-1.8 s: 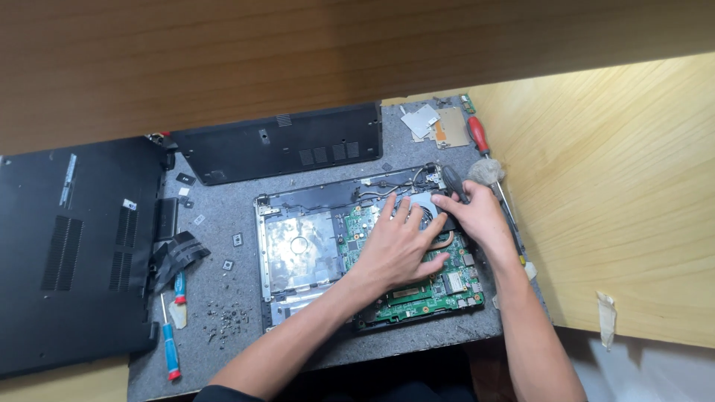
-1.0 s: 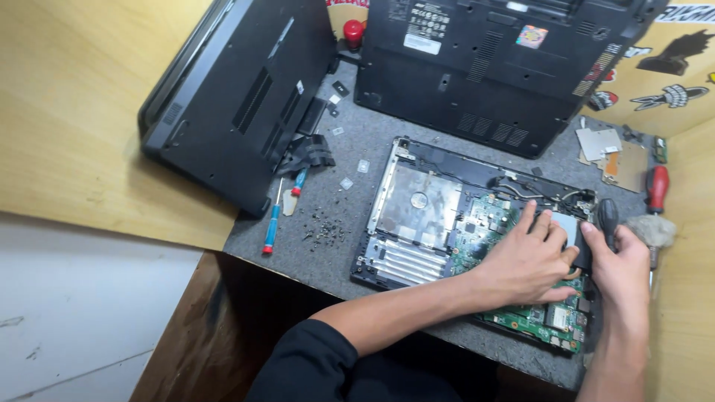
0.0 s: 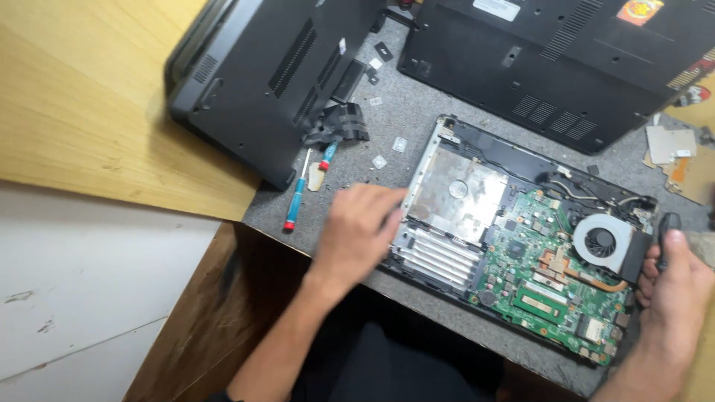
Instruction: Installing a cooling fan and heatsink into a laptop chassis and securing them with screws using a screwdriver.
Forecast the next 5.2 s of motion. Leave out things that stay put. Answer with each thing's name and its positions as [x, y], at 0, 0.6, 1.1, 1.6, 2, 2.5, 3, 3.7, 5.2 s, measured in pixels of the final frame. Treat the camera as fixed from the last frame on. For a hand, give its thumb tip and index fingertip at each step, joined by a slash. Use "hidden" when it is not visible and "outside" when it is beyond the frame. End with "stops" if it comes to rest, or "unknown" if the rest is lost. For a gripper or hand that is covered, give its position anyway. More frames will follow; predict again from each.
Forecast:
silver cooling fan with copper heatsink: [606, 243] [598, 244] [597, 244] [602, 249] [597, 245] stops
long black-handled screwdriver: [667, 239] [663, 243] [691, 251] [652, 235] [655, 238] [649, 238] [639, 239] stops
left hand: [407, 218]/[417, 199] [374, 212]/[384, 200] [367, 213]/[374, 200] [604, 278]/[625, 227] [593, 270]/[618, 242] [601, 277]/[614, 254] [603, 284]/[624, 258] [594, 278]/[649, 228] [603, 279]/[637, 250]
right hand: [674, 233]/[651, 256] [609, 239]/[648, 248] [644, 238]/[661, 246] [626, 245]/[643, 227] [627, 250]/[644, 231] [623, 250]/[640, 232] [619, 251]/[635, 236] [618, 254]/[638, 234] [629, 251]/[642, 242]

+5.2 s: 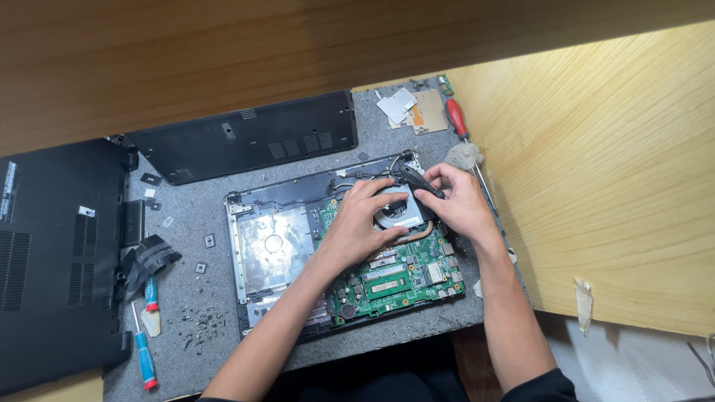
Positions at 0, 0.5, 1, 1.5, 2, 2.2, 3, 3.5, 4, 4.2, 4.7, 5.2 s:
left hand: [404, 231]/[407, 196] [411, 235]/[410, 187] [390, 232]/[390, 197] [391, 229]/[387, 190] [389, 227]/[381, 182] [390, 227]/[384, 186] [403, 228]/[400, 187] [407, 223]/[396, 190] [410, 223]/[394, 195] [410, 222]/[393, 196] [410, 223]/[404, 199] [412, 222]/[405, 198]

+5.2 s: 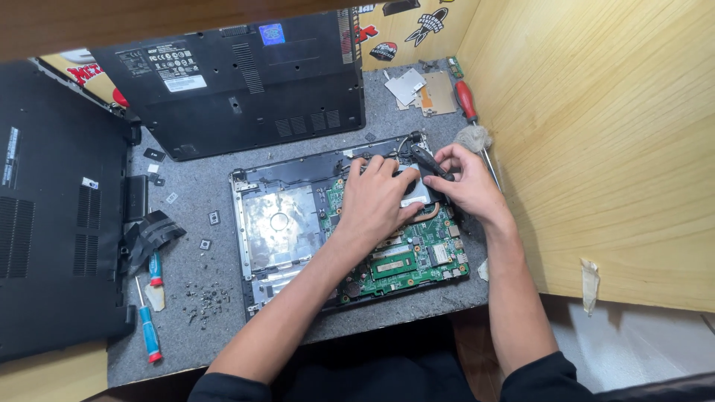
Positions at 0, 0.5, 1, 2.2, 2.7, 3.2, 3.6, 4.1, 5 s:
long black-handled screwdriver: [431, 165] [431, 166] [432, 165] [438, 153] [455, 141] [441, 147] [441, 149] [441, 151] [443, 157]
tiny screw: hidden hidden hidden hidden hidden hidden [257, 231] [381, 170] [411, 159]
left hand: [418, 204]/[412, 180] [407, 206]/[412, 183] [410, 205]/[413, 178] [404, 216]/[404, 178] [143, 309]/[145, 294] [210, 262]/[200, 259] [258, 233]/[253, 233] [382, 172]/[377, 175] [411, 161]/[405, 162]
right hand: [426, 179]/[433, 160] [422, 183]/[435, 161] [421, 190]/[434, 159] [438, 152]/[445, 156] [459, 141]/[465, 146] [445, 148]/[447, 150] [444, 152]/[449, 153] [443, 156]/[449, 155] [431, 167]/[439, 158]

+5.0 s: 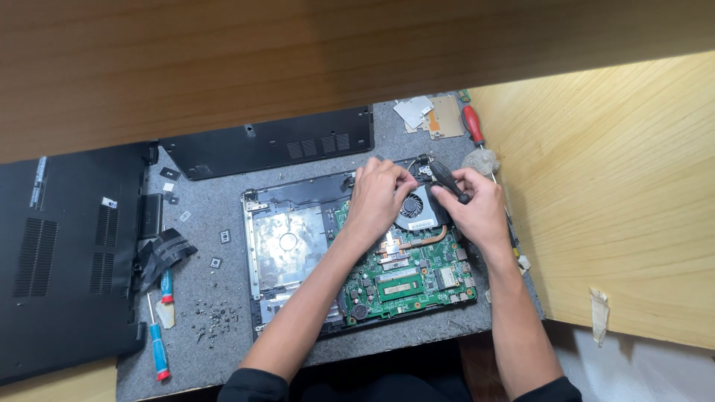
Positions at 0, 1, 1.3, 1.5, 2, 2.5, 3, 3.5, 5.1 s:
long black-handled screwdriver: [448, 182] [432, 188] [430, 188] [429, 188] [433, 189] [430, 187] [431, 188] [438, 187] [502, 155]
right hand: [437, 192]/[445, 183] [421, 203]/[441, 189] [419, 203]/[440, 189] [419, 204]/[441, 189] [419, 206]/[441, 191] [419, 206]/[441, 190] [419, 207]/[440, 190] [430, 202]/[443, 191] [501, 143]/[480, 157]

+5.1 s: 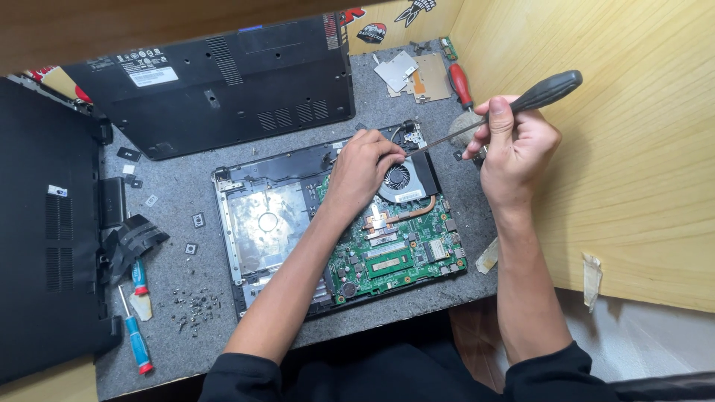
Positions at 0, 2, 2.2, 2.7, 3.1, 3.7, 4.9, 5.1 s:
long black-handled screwdriver: [497, 114] hidden [445, 126] [440, 111] stops
small blue screwdriver with red cap: [139, 275] [139, 275] [139, 275] [186, 237] [252, 184] [464, 146] [469, 155] [462, 151]
left hand: [403, 157]/[401, 156] [424, 138]/[433, 141] [406, 138]/[417, 138] [407, 154]/[405, 154] [419, 149]/[413, 152] [413, 160]/[411, 157] [419, 154]/[413, 148] [416, 150]/[409, 144]

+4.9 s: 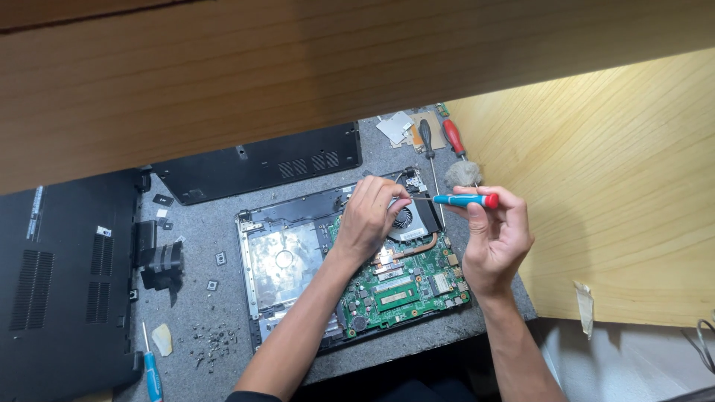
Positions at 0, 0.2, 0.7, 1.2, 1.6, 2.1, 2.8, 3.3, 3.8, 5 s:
small blue screwdriver with red cap: [449, 200] [444, 197] [442, 190] [440, 191] [442, 196] [422, 196] [426, 191] [434, 192] [436, 190] [424, 187]
left hand: [409, 200]/[404, 194] [407, 197]/[401, 192] [401, 193]/[395, 190] [402, 193]/[397, 190] [404, 196]/[397, 193] [402, 195]/[394, 195] [397, 202]/[396, 200] [391, 202]/[397, 185] [390, 200]/[400, 177] [393, 200]/[407, 175]
right hand: [475, 199]/[479, 188] [465, 197]/[471, 188] [458, 190]/[463, 182] [455, 188]/[463, 183] [457, 196]/[467, 190] [420, 200]/[434, 192] [432, 191]/[445, 183] [443, 190]/[453, 183] [443, 187]/[453, 181] [415, 193]/[422, 179]

